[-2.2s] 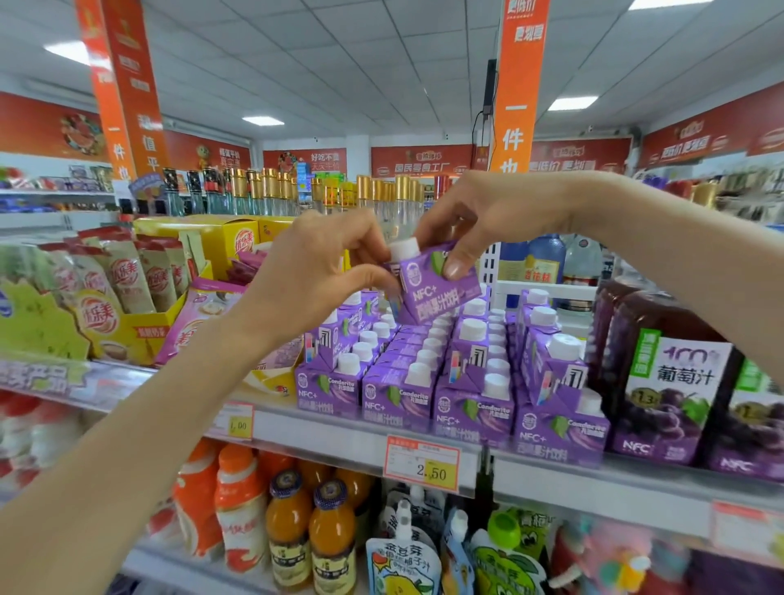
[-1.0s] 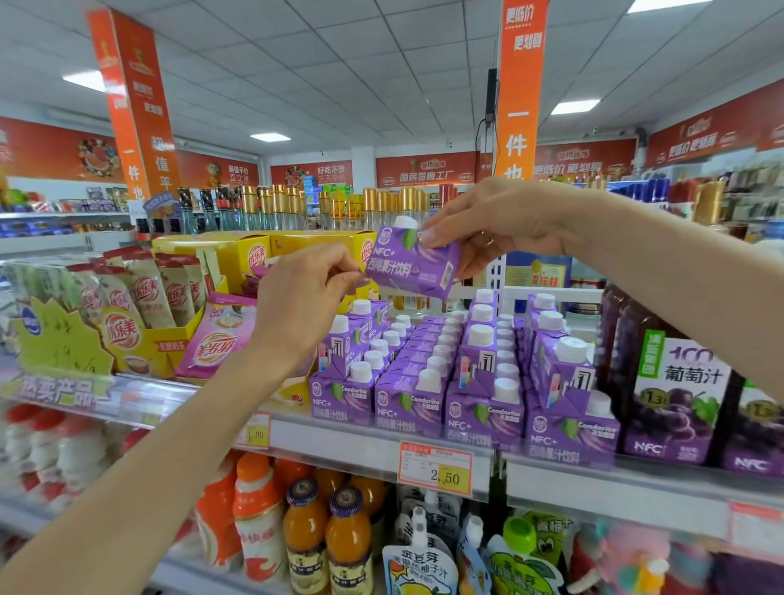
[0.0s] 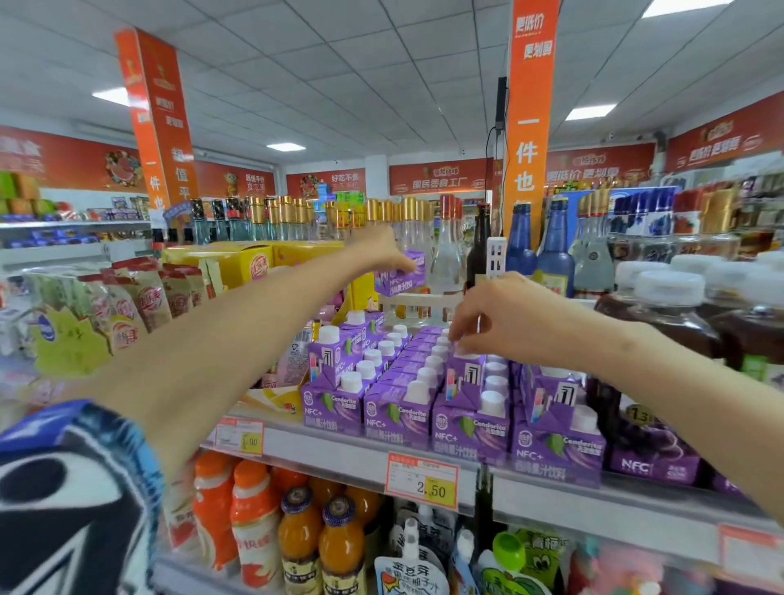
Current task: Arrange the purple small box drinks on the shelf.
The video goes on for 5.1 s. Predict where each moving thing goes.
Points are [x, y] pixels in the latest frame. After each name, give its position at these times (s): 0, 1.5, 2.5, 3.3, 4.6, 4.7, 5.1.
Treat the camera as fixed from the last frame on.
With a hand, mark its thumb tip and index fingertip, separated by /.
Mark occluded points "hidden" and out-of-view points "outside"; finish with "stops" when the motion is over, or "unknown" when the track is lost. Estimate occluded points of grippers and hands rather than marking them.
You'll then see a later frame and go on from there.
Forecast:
small purple juice carton: [399, 271] [386, 308] hidden hidden hidden hidden hidden
small purple juice carton: [397, 416] [397, 416] [397, 417] [346, 401] [355, 410] [355, 412] [356, 420]
left hand: [413, 268]/[392, 263] [409, 298]/[392, 276] [383, 431]/[368, 399] [363, 411]/[358, 380] [375, 461]/[346, 398] [374, 461]/[343, 397] [369, 469]/[343, 399]
right hand: [451, 338]/[445, 340] [452, 347]/[448, 344] [394, 413]/[427, 382] [343, 388]/[348, 342] [356, 436]/[362, 418] [365, 438]/[373, 434] [359, 447]/[389, 421]

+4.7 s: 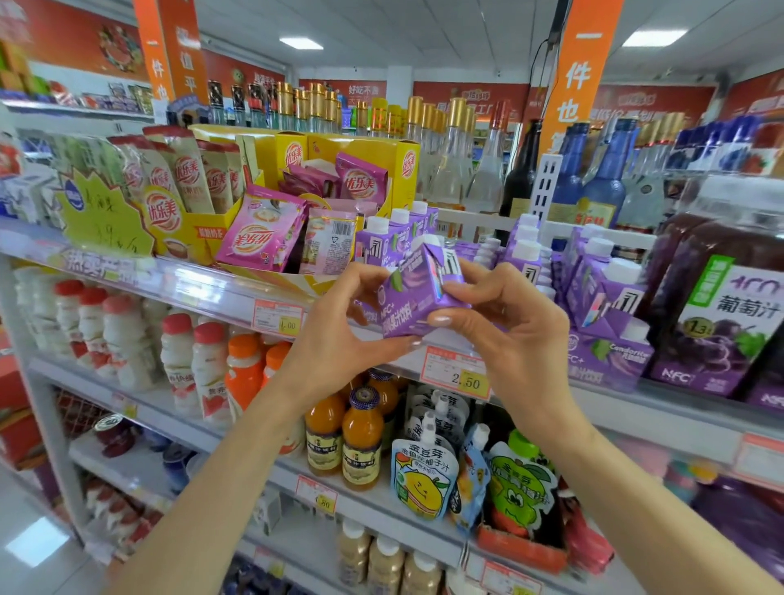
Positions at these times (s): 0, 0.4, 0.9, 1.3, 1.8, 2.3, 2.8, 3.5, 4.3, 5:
small purple juice carton: [419, 290] [420, 298] [413, 326] [425, 345] [430, 287] [441, 296] [440, 311] stops
small purple juice carton: hidden hidden hidden hidden hidden hidden [445, 291] [443, 287] [461, 207] [439, 339]
left hand: [428, 342]/[399, 280] [424, 347]/[399, 283] [407, 359]/[398, 288] [418, 364]/[419, 295] [361, 296]/[362, 284] [383, 312]/[390, 306] [433, 277]/[434, 273] [487, 276]/[457, 275] [449, 154]/[445, 174] [447, 361]/[418, 262]
right hand: [430, 313]/[450, 302] [428, 318]/[460, 297] [449, 280]/[434, 263] [431, 354]/[417, 307] [440, 301]/[437, 258] [428, 293]/[438, 264] [468, 245]/[473, 227] [518, 229]/[508, 234] [487, 227]/[504, 207] [451, 339]/[460, 306]

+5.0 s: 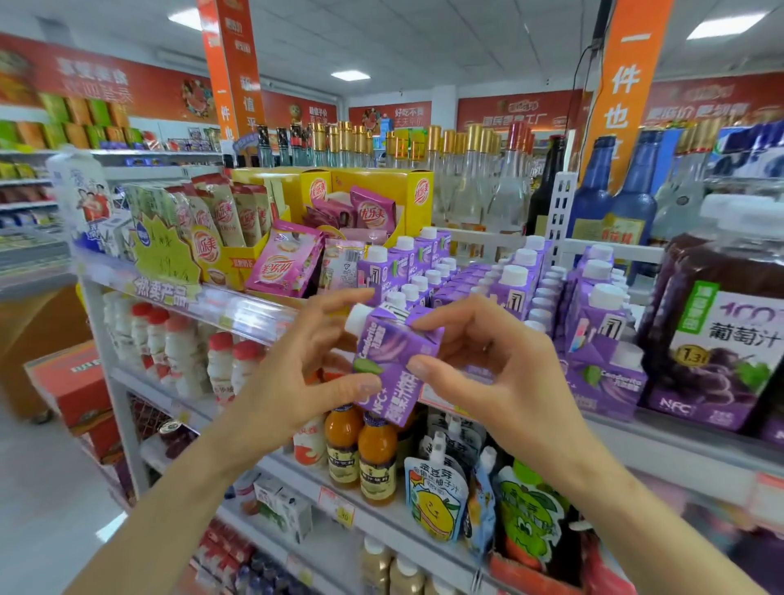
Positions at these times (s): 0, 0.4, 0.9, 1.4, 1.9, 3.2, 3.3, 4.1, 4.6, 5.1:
small purple juice carton: [394, 364] [399, 401] [401, 383] [408, 357] [422, 345] [443, 254] [444, 275] [441, 307] stops
left hand: [393, 385]/[384, 294] [401, 403]/[404, 364] [410, 380]/[389, 314] [394, 363]/[391, 324] [408, 324]/[416, 331] [421, 357]/[422, 314] [423, 360]/[422, 316] [418, 360]/[423, 317] [488, 263]/[470, 260] [486, 292]/[467, 291]
right hand: [407, 365]/[416, 334] [415, 396]/[417, 338] [395, 394]/[396, 339] [408, 378]/[410, 326] [417, 376]/[411, 325] [440, 254]/[453, 229] [441, 273]/[455, 243] [456, 290]/[457, 289] [503, 262]/[498, 266] [512, 276]/[504, 278]

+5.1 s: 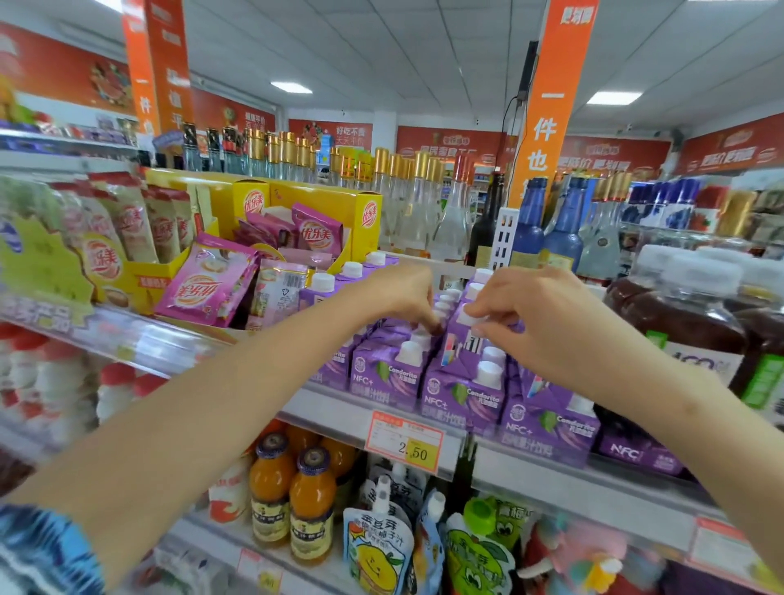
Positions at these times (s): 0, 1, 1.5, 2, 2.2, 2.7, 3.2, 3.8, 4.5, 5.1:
small purple juice carton: [397, 331] [341, 305] [338, 376] [333, 429] [356, 441] [392, 477] [410, 478] [406, 475] [409, 439] [407, 262]
left hand: [437, 326]/[417, 324] [341, 241]/[344, 262] [344, 374]/[367, 328] [325, 424]/[330, 343] [326, 514]/[349, 368] [360, 435]/[386, 432] [380, 483]/[376, 465] [372, 493]/[402, 440] [380, 484]/[401, 383] [355, 391]/[364, 356]
right hand: [471, 315]/[462, 316] [354, 326]/[365, 281] [362, 379]/[387, 332] [360, 430]/[364, 397] [385, 441]/[402, 426] [421, 462]/[456, 494] [449, 469]/[485, 503] [433, 488]/[472, 495] [401, 443]/[432, 429] [408, 266]/[420, 226]

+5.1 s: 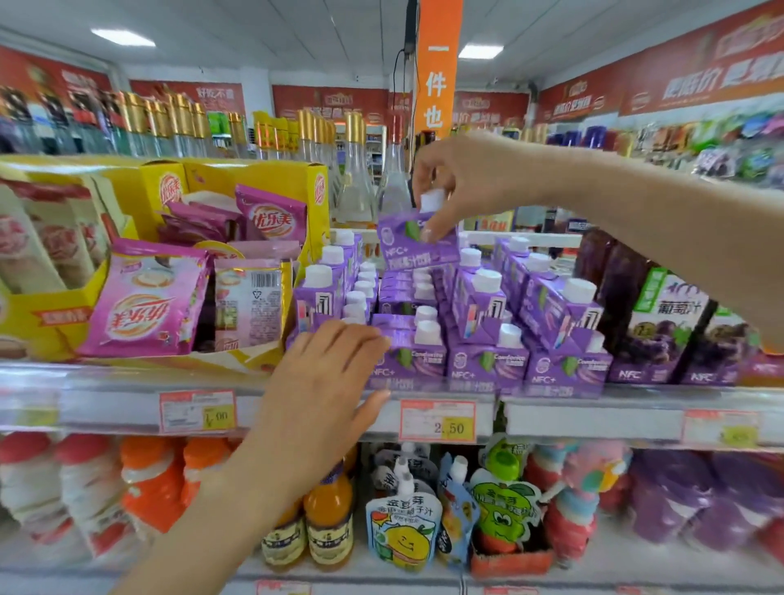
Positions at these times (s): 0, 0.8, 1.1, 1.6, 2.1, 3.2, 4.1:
small purple juice carton: [418, 239] [404, 296] [406, 307] [406, 313] [406, 313] hidden hidden
small purple juice carton: hidden hidden hidden [407, 299] [404, 286] [465, 357] [485, 394]
left hand: [387, 387]/[378, 348] [358, 372]/[381, 350] [364, 370]/[382, 351] [365, 366]/[383, 349] [367, 365]/[384, 346] [478, 406]/[435, 329] [497, 448]/[452, 381]
right hand: [414, 243]/[416, 197] [412, 294]/[419, 263] [415, 301]/[415, 291] [423, 289]/[407, 286] [408, 276]/[399, 271] [500, 354]/[467, 305] [521, 416]/[537, 402]

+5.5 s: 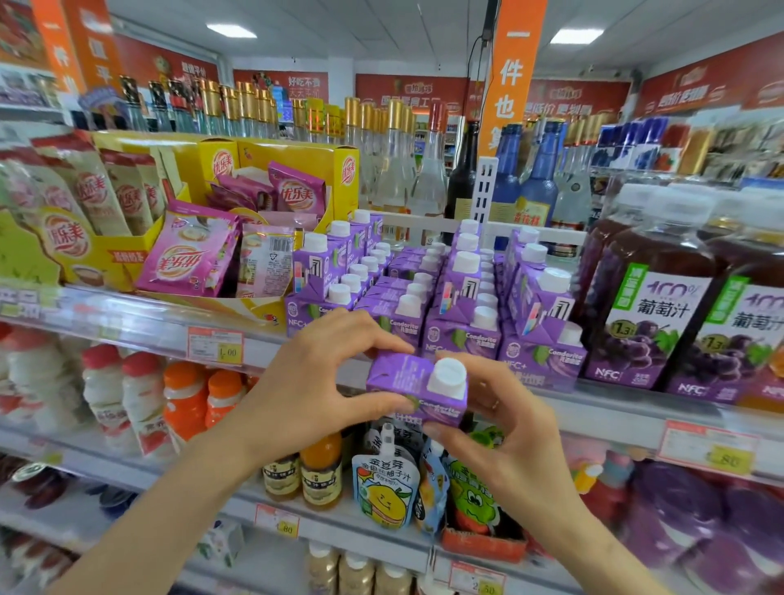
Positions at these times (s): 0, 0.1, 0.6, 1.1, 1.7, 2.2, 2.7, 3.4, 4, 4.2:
small purple juice carton: [416, 385] [414, 373] [403, 219] [411, 257] [407, 277] hidden hidden hidden hidden hidden
small purple juice carton: hidden hidden hidden hidden [411, 266] [411, 263] [425, 191] [407, 299] [413, 327] [408, 334]
left hand: [416, 401]/[418, 349] [416, 389]/[407, 344] [411, 213]/[397, 195] [406, 256]/[404, 240] [409, 259]/[407, 259] [438, 262]/[424, 263] [426, 161]/[424, 156] [414, 244]/[412, 254] [421, 309]/[405, 300] [418, 304]/[402, 310]
right hand: [424, 427]/[436, 359] [419, 413]/[434, 334] [470, 264]/[459, 253] [464, 261]/[464, 266] [465, 259]/[465, 265] [465, 258]/[464, 264] [464, 253]/[460, 254] [405, 316]/[421, 275] [404, 360]/[440, 316] [395, 366]/[421, 304]

